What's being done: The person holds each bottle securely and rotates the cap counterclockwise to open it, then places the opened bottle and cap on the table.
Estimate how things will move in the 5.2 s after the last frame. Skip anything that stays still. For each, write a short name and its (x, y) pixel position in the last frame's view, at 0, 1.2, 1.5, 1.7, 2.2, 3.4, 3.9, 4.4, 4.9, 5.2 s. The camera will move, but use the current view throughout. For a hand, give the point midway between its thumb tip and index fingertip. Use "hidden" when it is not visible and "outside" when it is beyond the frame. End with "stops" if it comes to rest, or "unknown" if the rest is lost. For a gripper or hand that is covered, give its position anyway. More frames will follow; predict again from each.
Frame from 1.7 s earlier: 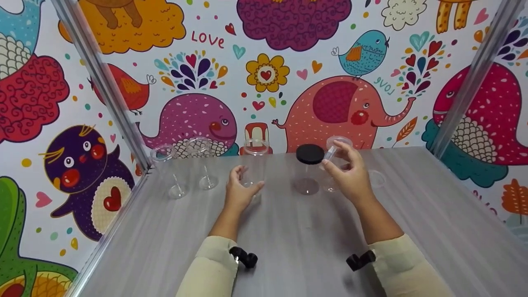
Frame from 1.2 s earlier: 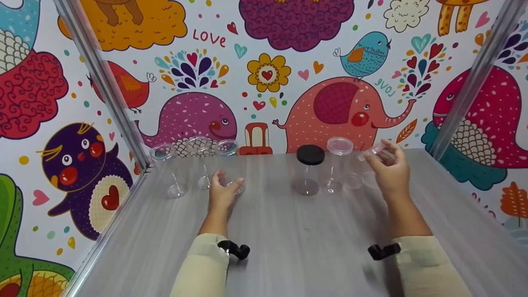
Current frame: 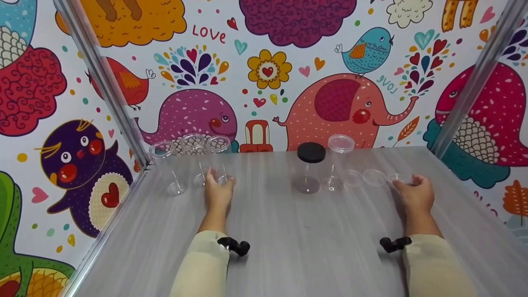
wide clear plastic jar: (309, 172) (309, 172) (309, 172) (309, 172) (309, 172) (308, 172) (305, 174) (293, 171) stops
black lid with white liner: (311, 152) (311, 152) (311, 152) (311, 152) (311, 152) (310, 152) (307, 152) (299, 151) (299, 152) (304, 157)
left hand: (221, 176) (214, 174) (218, 173) (225, 172) (243, 168) (302, 177) (301, 177) (291, 177) stops
right hand: (406, 181) (403, 176) (397, 170) (390, 164) (373, 157) (358, 156) (364, 152) (360, 148) (331, 153) (315, 159)

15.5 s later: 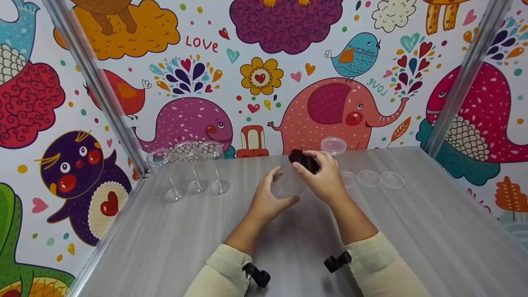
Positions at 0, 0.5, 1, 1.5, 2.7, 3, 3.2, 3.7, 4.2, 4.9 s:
wide clear plastic jar: (288, 180) (288, 180) (288, 180) (288, 180) (288, 180) (286, 178) (282, 175) (264, 170) (246, 173) (245, 171)
left hand: (289, 185) (289, 185) (289, 185) (289, 185) (288, 186) (287, 185) (282, 183) (264, 180) (245, 183) (241, 181)
right hand: (298, 162) (299, 163) (298, 162) (298, 162) (299, 164) (301, 161) (303, 160) (299, 161) (299, 167) (315, 163)

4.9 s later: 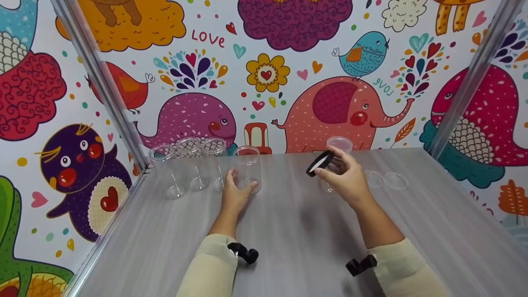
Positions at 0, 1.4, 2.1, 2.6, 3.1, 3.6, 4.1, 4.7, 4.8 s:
black lid with white liner: (320, 163) (389, 187) (396, 196) (395, 198) (401, 199) stops
left hand: (244, 179) (243, 180) (242, 180) (240, 180) (241, 178) (243, 176) (250, 177) (256, 179) (257, 179)
right hand: (321, 162) (393, 187) (402, 202) (402, 195) (386, 175) (365, 166) (350, 158) (337, 153) (336, 152)

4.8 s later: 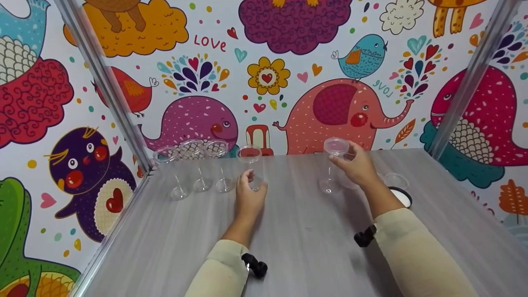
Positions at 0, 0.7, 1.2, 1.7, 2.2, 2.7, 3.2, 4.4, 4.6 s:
clear jar with translucent lid: (332, 166) (322, 170) (311, 174) (295, 181) (289, 182) (290, 182) stops
left hand: (259, 180) (273, 181) (283, 186) (288, 188) (289, 188) (290, 189) (291, 190) (293, 193) (293, 194)
right hand: (336, 153) (328, 156) (318, 159) (306, 165) (298, 166) (299, 167) (302, 167) stops

